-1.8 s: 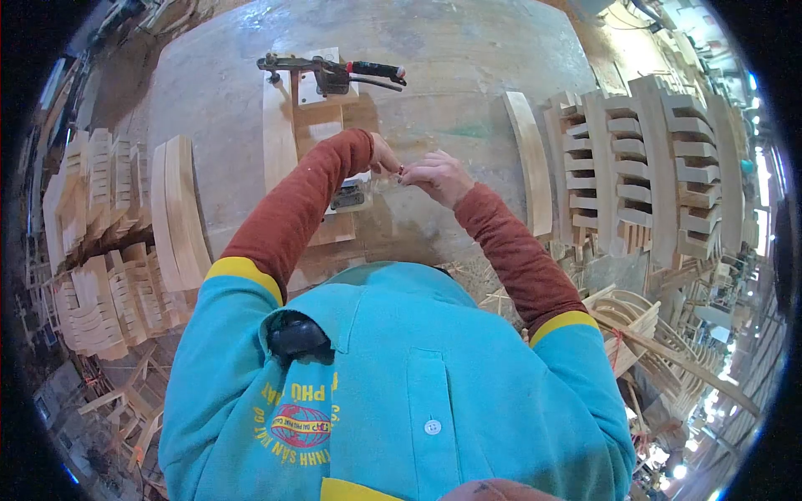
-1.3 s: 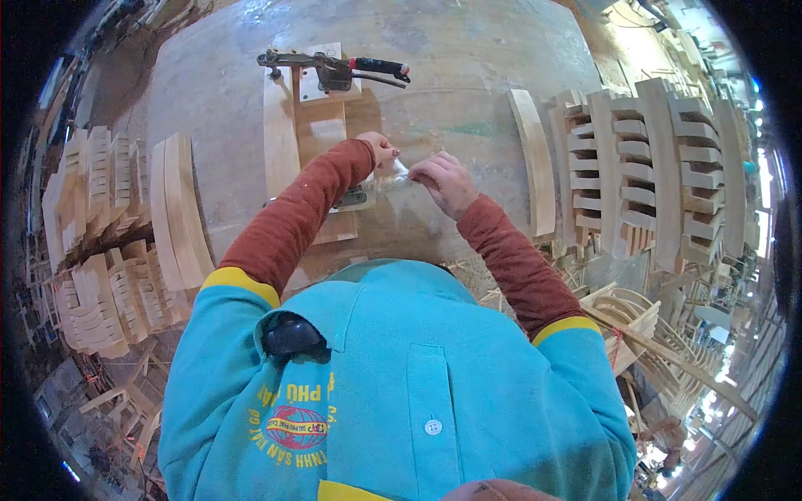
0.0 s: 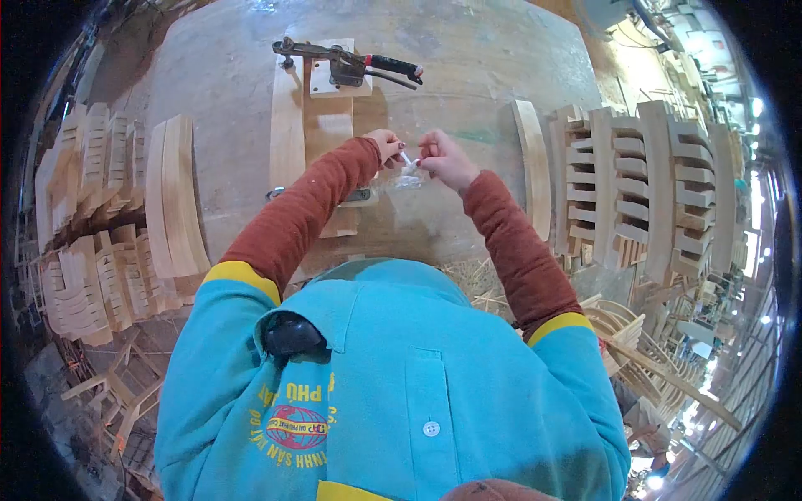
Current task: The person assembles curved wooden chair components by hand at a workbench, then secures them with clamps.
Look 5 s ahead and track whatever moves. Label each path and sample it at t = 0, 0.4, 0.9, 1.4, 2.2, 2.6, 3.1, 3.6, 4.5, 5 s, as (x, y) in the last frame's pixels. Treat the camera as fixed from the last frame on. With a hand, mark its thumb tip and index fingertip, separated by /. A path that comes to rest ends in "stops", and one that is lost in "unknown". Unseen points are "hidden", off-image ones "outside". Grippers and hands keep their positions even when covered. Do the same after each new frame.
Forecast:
clear plastic strip: (409, 168) (407, 157) (412, 152) (429, 153) (434, 164) (429, 156) (414, 170) (406, 168) (409, 179) (414, 181)
left hand: (404, 143)/(401, 152) (407, 167)/(399, 163) (405, 148)/(408, 152) (430, 153)/(431, 149) (409, 169)/(406, 163) (407, 164)/(404, 157) (410, 165)/(405, 157) (404, 169)/(391, 168) (408, 163)/(399, 166) (411, 168)/(401, 175)
right hand: (419, 161)/(419, 145) (412, 149)/(417, 131) (414, 171)/(410, 169) (418, 167)/(415, 164) (419, 168)/(415, 162) (420, 160)/(417, 162) (421, 167)/(429, 149) (409, 171)/(417, 174) (423, 191)/(431, 201) (431, 198)/(435, 204)

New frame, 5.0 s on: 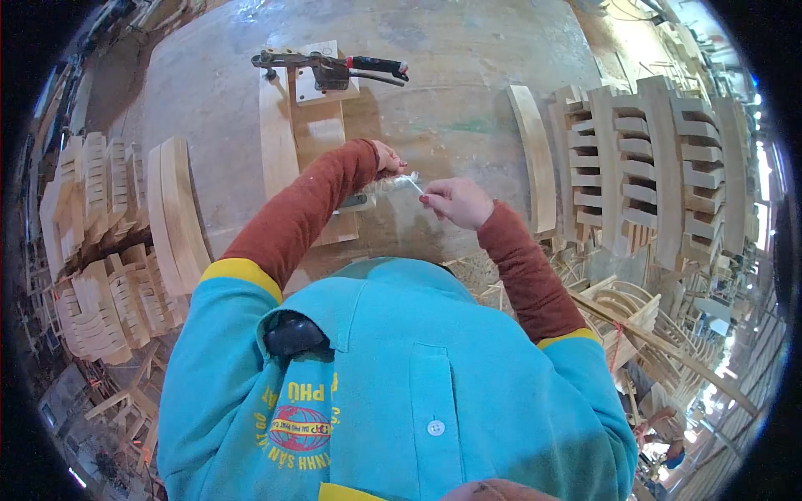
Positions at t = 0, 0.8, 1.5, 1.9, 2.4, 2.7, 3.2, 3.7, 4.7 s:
clear plastic strip: (409, 182) (395, 163) (398, 169) (405, 170) (407, 173) (405, 171) (396, 177) (397, 178) (452, 125)
left hand: (406, 167)/(397, 176) (394, 164)/(388, 162) (389, 168)/(395, 161) (400, 169)/(400, 162) (397, 175)/(399, 167) (396, 173)/(399, 170) (394, 171)/(401, 174) (391, 171)/(392, 167) (361, 227)/(365, 220)
right hand: (425, 199)/(430, 205) (399, 171)/(398, 171) (406, 165)/(404, 166) (407, 163)/(406, 164) (411, 169)/(417, 149) (411, 172)/(416, 147) (404, 172)/(410, 171) (413, 181)/(417, 181) (390, 124)/(383, 93)

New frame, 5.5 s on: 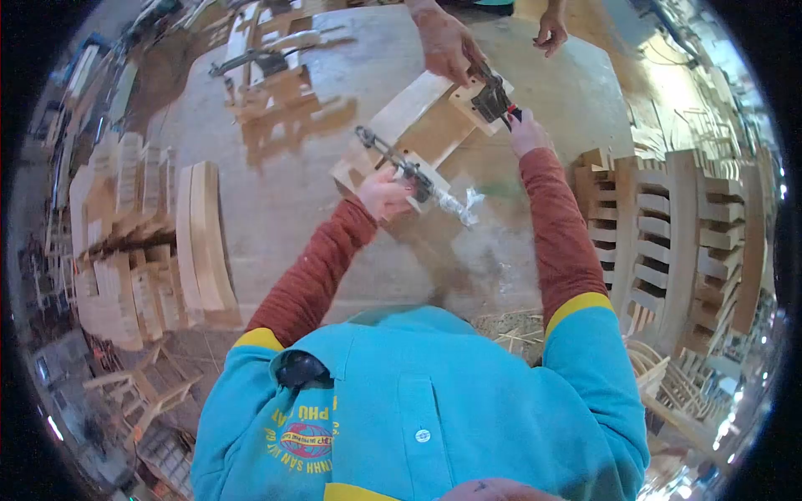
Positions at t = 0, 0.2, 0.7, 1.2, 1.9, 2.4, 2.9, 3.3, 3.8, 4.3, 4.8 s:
wooden clamp jig with red-and-black handle: (432, 135) (451, 119) (449, 76) (500, 53) stops
wooden clamp jig with white-wrapped handles: (266, 78) (266, 78) (281, 37) (277, 51) (273, 101) (340, 215) (412, 264) (407, 267) (365, 277) (368, 257) (395, 254)
curved wooden chair piece: (403, 110) (431, 89) (435, 50) (500, 61) stops
curved wooden chair piece: (238, 56) (238, 56) (250, 28) (256, 34) (240, 97) (308, 181) (400, 212) (402, 211) (387, 215) (400, 204) (400, 204)
left hand: (404, 188)/(410, 181) (357, 95)/(357, 83) (315, 43)/(300, 34) (285, 72)/(272, 67) (314, 139)/(297, 136) (364, 310)/(352, 300) (371, 337)/(358, 341) (359, 289)/(342, 256) (317, 272)/(288, 253) (336, 253)/(299, 245) (333, 252)/(303, 238)
right hand: (514, 117)/(523, 119) (532, 111)/(541, 114) (525, 77)/(534, 79) (549, 119)/(547, 106) (540, 198)/(554, 169) (384, 177)/(396, 152) (459, 263)/(472, 242) (483, 289)/(478, 287) (427, 318)/(416, 302) (342, 300)/(338, 321) (407, 300)/(420, 290)

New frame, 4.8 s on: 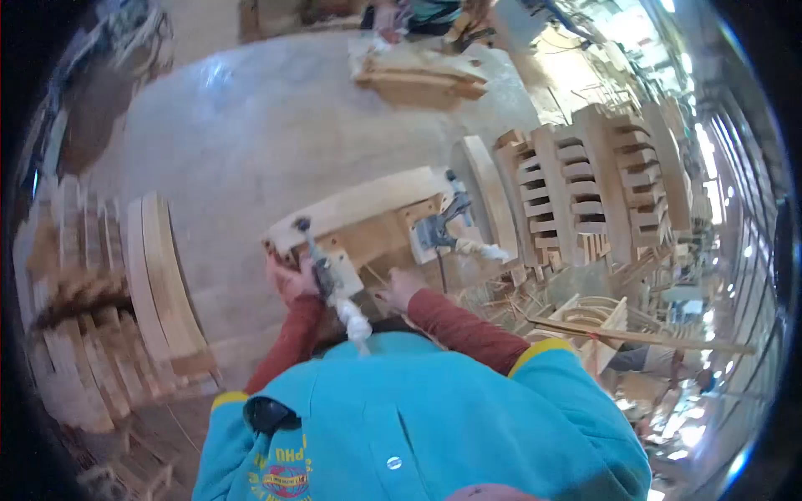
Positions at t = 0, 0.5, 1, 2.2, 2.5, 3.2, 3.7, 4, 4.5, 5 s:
curved wooden chair piece: (420, 78) (420, 78) (420, 78) (420, 78) (420, 78) (420, 78) (420, 78) (420, 78) (361, 117) (169, 197)
curved wooden chair piece: (357, 200) (370, 195) (366, 141) (473, 104) (464, 82) (442, 67) (431, 75) stops
left hand: (306, 256)/(273, 248) (352, 208)/(355, 159) (364, 164)/(378, 122) (480, 162)/(476, 161) (456, 68)/(453, 73) (435, 60)/(433, 65) (422, 60)/(418, 66) (438, 72)/(427, 76) (351, 111)/(362, 94) (183, 231)/(150, 217)
right hand: (386, 287)/(394, 276) (490, 326)/(487, 317) (500, 245)/(524, 218) (512, 133)/(517, 109) (497, 110)/(496, 86) (497, 90)/(498, 68) (504, 154)/(505, 135) (507, 168)/(511, 150) (495, 182)/(496, 162) (502, 217)/(501, 192)

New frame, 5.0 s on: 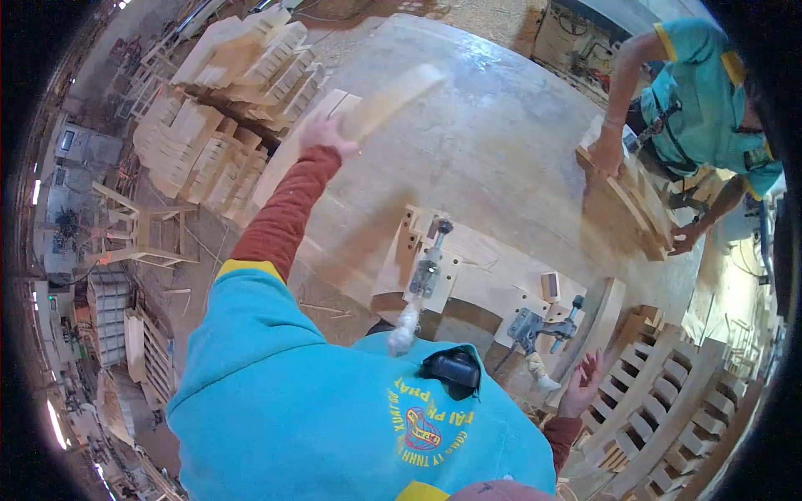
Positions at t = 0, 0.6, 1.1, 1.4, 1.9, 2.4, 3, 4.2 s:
curved wooden chair piece: (366, 116) (292, 142) (305, 139) stops
curved wooden chair piece: (722, 450) (722, 450) (722, 450) (722, 450) (722, 450) (727, 449) (670, 421) (502, 250)
left hand: (357, 147)/(342, 114) (292, 158)/(283, 141) (300, 141)/(288, 123) (343, 179)/(351, 159) (370, 193)/(384, 167) (353, 208)/(361, 178) (679, 430)/(698, 385) (497, 240)/(504, 233)
right hand: (581, 370)/(599, 351) (545, 360)/(567, 342) (562, 379)/(590, 379) (579, 390)/(599, 379) unknown

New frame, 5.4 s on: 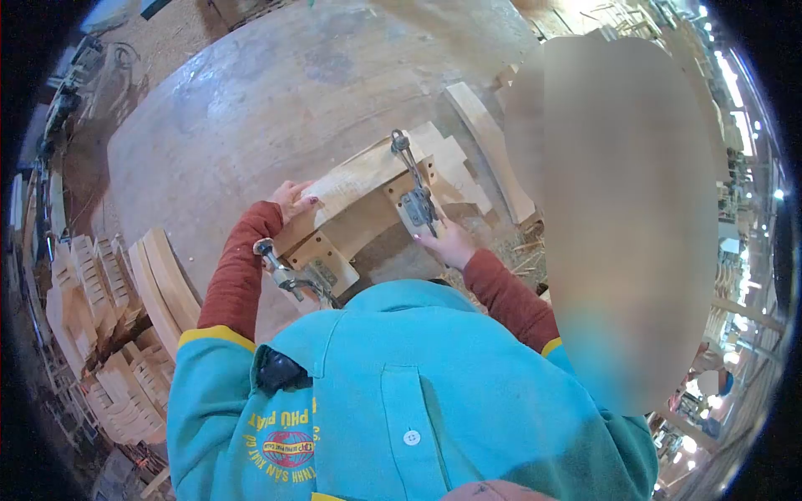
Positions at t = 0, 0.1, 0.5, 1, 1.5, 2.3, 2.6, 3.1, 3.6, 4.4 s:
wooden clamp jig with white-wrapped handles: (363, 215) (363, 215) (360, 215) (355, 219) (359, 218) (315, 67) (375, 19) (408, 5) (416, 10) (416, 10)
curved wooden chair piece: (345, 188) (343, 188) (331, 192) (323, 198) (338, 186) (294, 40) outside outside outside outside
left hand: (313, 200)/(314, 181) (314, 200)/(314, 181) (238, 234)/(245, 223) (348, 308)/(310, 289) (342, 285)/(317, 280) (312, 104)/(291, 103) (351, 69)/(331, 51) (324, 253)/(284, 228) (325, 255)/(287, 229) (320, 301)/(284, 293)
right hand: (422, 239)/(433, 203) (425, 238)/(434, 201) (426, 235)/(432, 210) (421, 233)/(425, 225) (424, 235)/(425, 218) (367, 30)/(372, 25) (435, 2)/(435, 9) (469, 8)/outside (435, 231)/(425, 213) (438, 247)/(441, 221)

